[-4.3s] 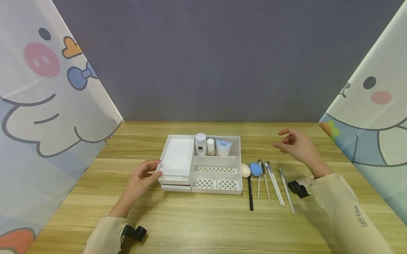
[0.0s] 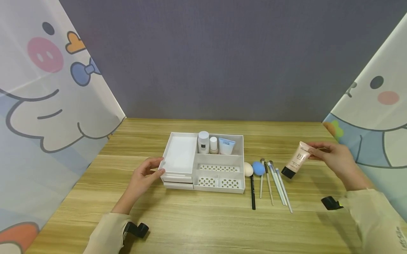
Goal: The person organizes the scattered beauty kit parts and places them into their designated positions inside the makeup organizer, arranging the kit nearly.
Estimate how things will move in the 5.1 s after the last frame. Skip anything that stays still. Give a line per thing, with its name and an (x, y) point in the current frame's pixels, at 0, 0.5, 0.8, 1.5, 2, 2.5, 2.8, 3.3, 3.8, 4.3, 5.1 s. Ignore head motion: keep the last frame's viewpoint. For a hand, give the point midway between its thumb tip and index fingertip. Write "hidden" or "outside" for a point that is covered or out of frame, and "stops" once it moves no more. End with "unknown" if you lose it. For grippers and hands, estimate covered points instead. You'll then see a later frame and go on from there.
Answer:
beige BB cream tube with black cap: (297, 160) (288, 153) (282, 152) (272, 147) (264, 143) (255, 140) (250, 140) (242, 143) (240, 145) (237, 148) (236, 149)
right hand: (311, 148) (303, 141) (297, 140) (286, 135) (279, 131) (269, 129) (262, 129) (253, 133) (248, 136) (243, 143) (240, 147)

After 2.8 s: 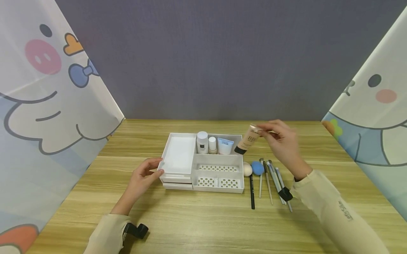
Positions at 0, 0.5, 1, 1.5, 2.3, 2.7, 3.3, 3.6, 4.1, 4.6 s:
beige BB cream tube with black cap: (248, 140) (240, 143) (238, 145) (236, 147) stops
right hand: (261, 129) (251, 133) (246, 136) (241, 142) (239, 147) (240, 147) (252, 148) (256, 152) (257, 164) (254, 183)

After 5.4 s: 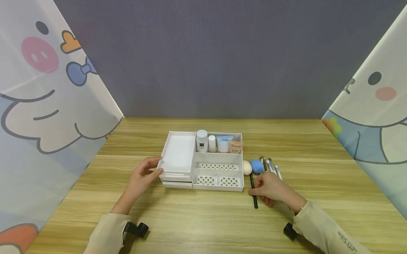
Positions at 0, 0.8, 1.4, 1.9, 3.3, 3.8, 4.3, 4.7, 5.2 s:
black makeup pencil: (254, 191) (267, 191) (276, 188) (282, 184) (243, 166) (229, 162) (221, 163) (219, 165) (218, 165)
right hand: (255, 197) (270, 197) (279, 194) (286, 190) (250, 172) (235, 165) (225, 165) stops

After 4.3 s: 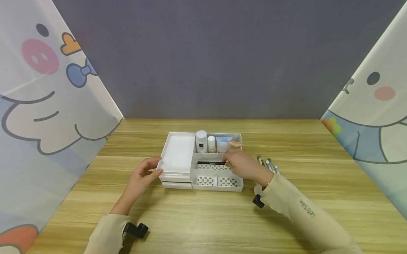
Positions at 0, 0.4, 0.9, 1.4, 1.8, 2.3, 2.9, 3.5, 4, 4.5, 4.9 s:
right hand: (225, 166) (222, 168) (225, 167) (224, 164) (227, 163) (237, 162) (252, 163) (259, 167) (256, 170) stops

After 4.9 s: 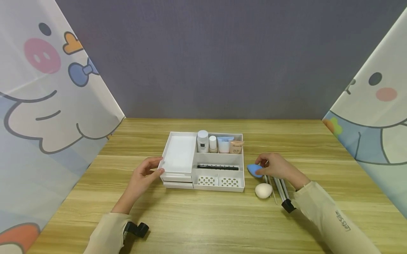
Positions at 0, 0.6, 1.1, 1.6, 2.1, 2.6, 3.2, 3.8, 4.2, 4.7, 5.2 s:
blue makeup sponge: (256, 170) (256, 167) (256, 163) (253, 160) (248, 160) (237, 164) (224, 171) (213, 175) (209, 178) stops
right hand: (257, 172) (258, 169) (259, 165) (257, 162) (250, 163) (239, 169) (226, 176) (213, 181) (210, 183) (211, 184) (219, 177)

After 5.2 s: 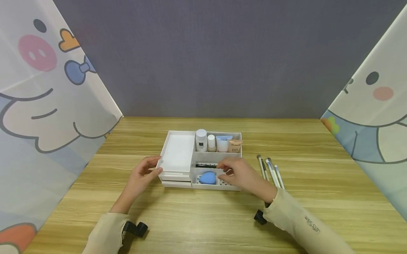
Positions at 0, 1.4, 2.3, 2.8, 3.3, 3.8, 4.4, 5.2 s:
cream makeup sponge: (263, 189) (263, 189) (265, 193) (263, 186) (257, 178) (246, 172) (230, 174) (226, 179)
right hand: (218, 176) (258, 182) (261, 193) (263, 189) (257, 179) (247, 174) (232, 178) (227, 184)

